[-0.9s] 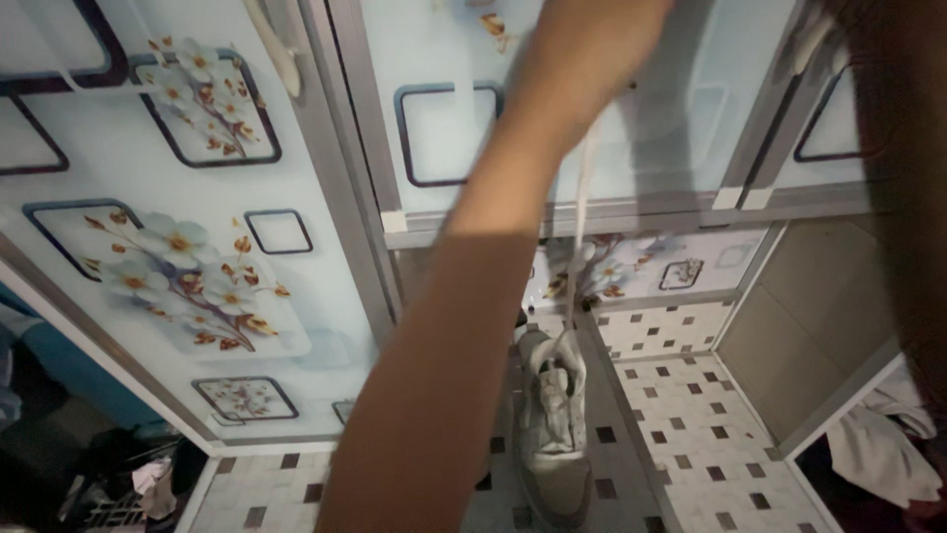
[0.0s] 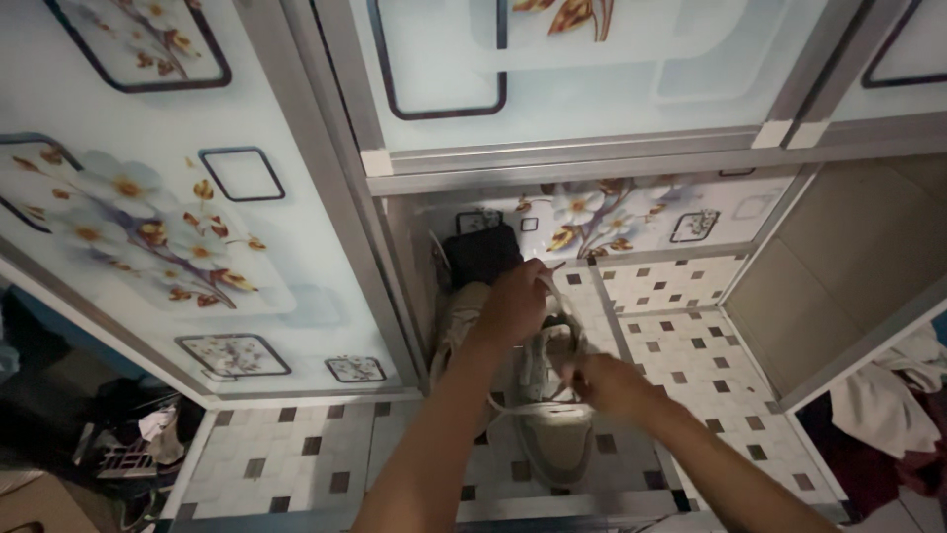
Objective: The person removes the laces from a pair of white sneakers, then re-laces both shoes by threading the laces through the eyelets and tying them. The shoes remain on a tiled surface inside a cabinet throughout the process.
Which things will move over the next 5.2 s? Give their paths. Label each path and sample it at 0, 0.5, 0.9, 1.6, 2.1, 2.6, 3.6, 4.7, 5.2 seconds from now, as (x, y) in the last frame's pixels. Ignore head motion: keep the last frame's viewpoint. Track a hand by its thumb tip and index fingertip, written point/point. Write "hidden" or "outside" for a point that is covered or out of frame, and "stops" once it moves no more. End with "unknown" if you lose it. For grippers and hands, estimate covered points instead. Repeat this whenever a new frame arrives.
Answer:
white shoelace: (547, 397) (579, 371) (554, 400) (552, 407) (574, 399) (570, 399) (547, 380) (573, 409) (573, 388)
left hand: (537, 284)/(543, 276) (530, 323)/(532, 295) (550, 373)/(556, 362) (529, 435)/(550, 371) (531, 438)/(546, 381) (528, 428)/(547, 380) (533, 441)/(545, 372) (532, 434)/(545, 382) (532, 434)/(545, 381)
right hand: (573, 392)/(568, 391) (597, 330)/(596, 309) (573, 409)/(562, 397) (572, 423)/(552, 419) (608, 409)/(590, 395) (590, 395)/(588, 381) (557, 362)/(558, 353) (611, 429)/(597, 412) (611, 401)/(594, 382)

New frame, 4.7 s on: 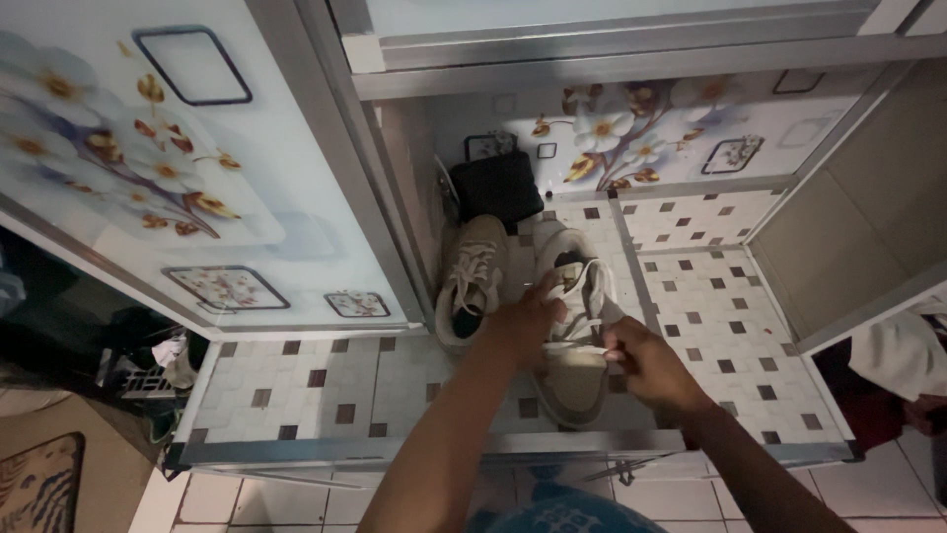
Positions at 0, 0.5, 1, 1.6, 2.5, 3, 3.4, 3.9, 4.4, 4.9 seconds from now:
white shoelace: (582, 348) (583, 326) (575, 321) (571, 315) (570, 318) (595, 289) (578, 301) (566, 310) (567, 313) (598, 307)
left hand: (537, 373)/(553, 319) (537, 371)/(553, 319) (541, 377)/(557, 315) (542, 371)/(558, 321) (538, 376)/(561, 297) (543, 362)/(554, 294) (538, 340)/(533, 308) (540, 325)/(532, 325) (550, 327)/(543, 336) (540, 235)/(529, 252)
right hand: (621, 369)/(608, 351) (624, 340)/(607, 320) (609, 311)/(597, 300) (576, 321)/(585, 319) (566, 302)/(565, 311) (628, 266)/(616, 273) (596, 312)/(591, 300) (585, 317)/(579, 306) (581, 316)/(591, 301) (629, 250)/(615, 271)

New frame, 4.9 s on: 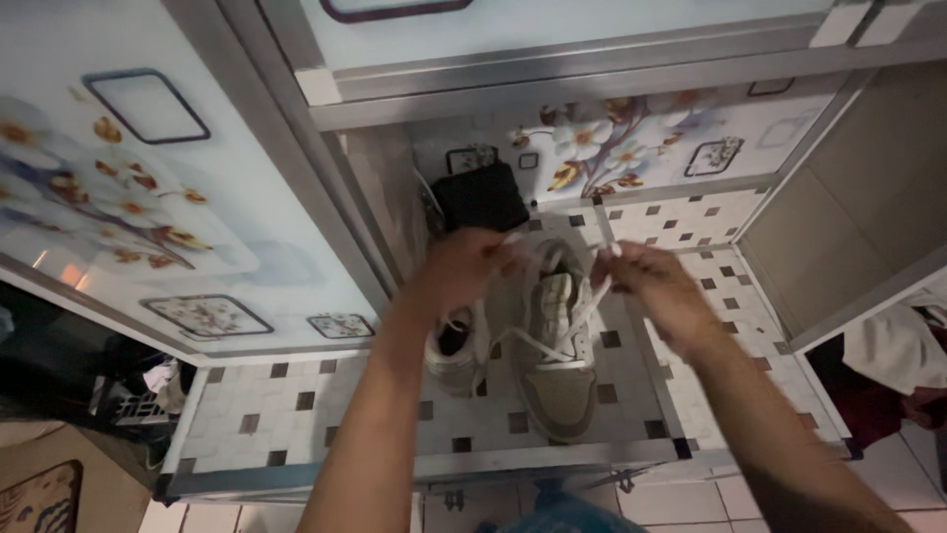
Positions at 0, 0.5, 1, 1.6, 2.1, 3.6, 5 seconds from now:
white shoelace: (580, 318) (644, 215) (641, 278) (723, 110) (747, 8) outside outside
left hand: (518, 249)/(509, 265) (577, 216)/(585, 189) (666, 204)/(625, 52) outside outside unknown
right hand: (609, 259)/(597, 281) (636, 202)/(627, 216) (666, 189)/(617, 174) outside unknown

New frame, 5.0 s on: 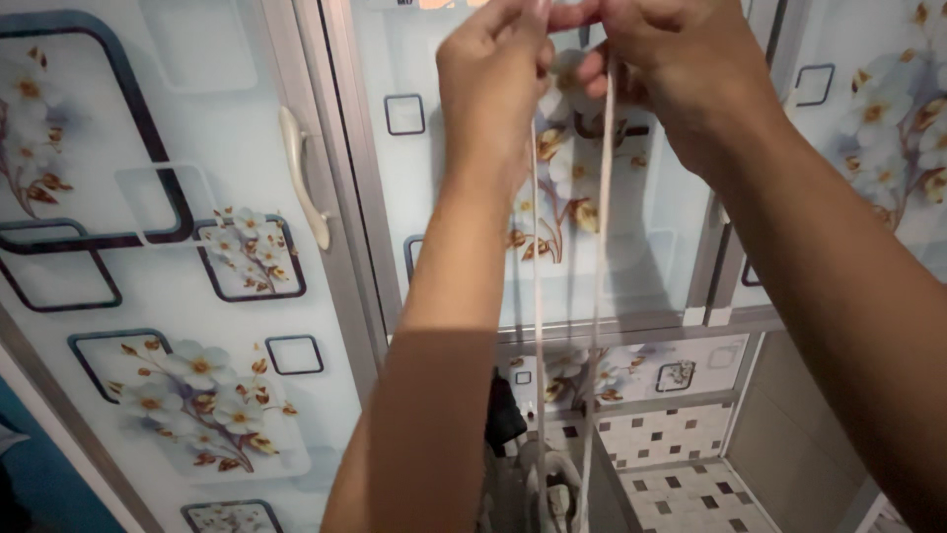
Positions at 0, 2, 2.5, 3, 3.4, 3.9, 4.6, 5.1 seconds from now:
white shoelace: (601, 266) (601, 334) outside outside outside outside outside outside
left hand: (542, 4)/(559, 16) (546, 133)/(552, 170) (528, 504)/(523, 503) (540, 474)/(534, 464) (540, 517)/(526, 524) (545, 504)/(541, 493) outside/(559, 512) outside/(559, 510)
right hand: outside/(576, 29) (543, 165)/(560, 201) (636, 434)/(635, 440) outside (576, 517)/(575, 512) outside/(575, 523) outside outside

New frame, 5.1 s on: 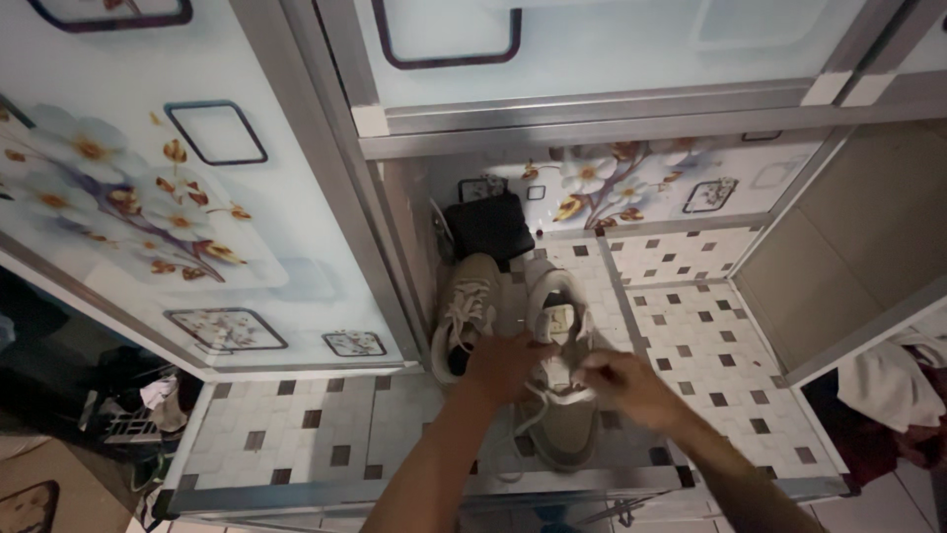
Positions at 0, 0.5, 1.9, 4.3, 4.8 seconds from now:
white shoelace: (550, 395) (562, 395) (592, 367) hidden hidden
right hand: (586, 379)/(581, 382) (595, 384)/(589, 369) (603, 339)/(602, 334) unknown

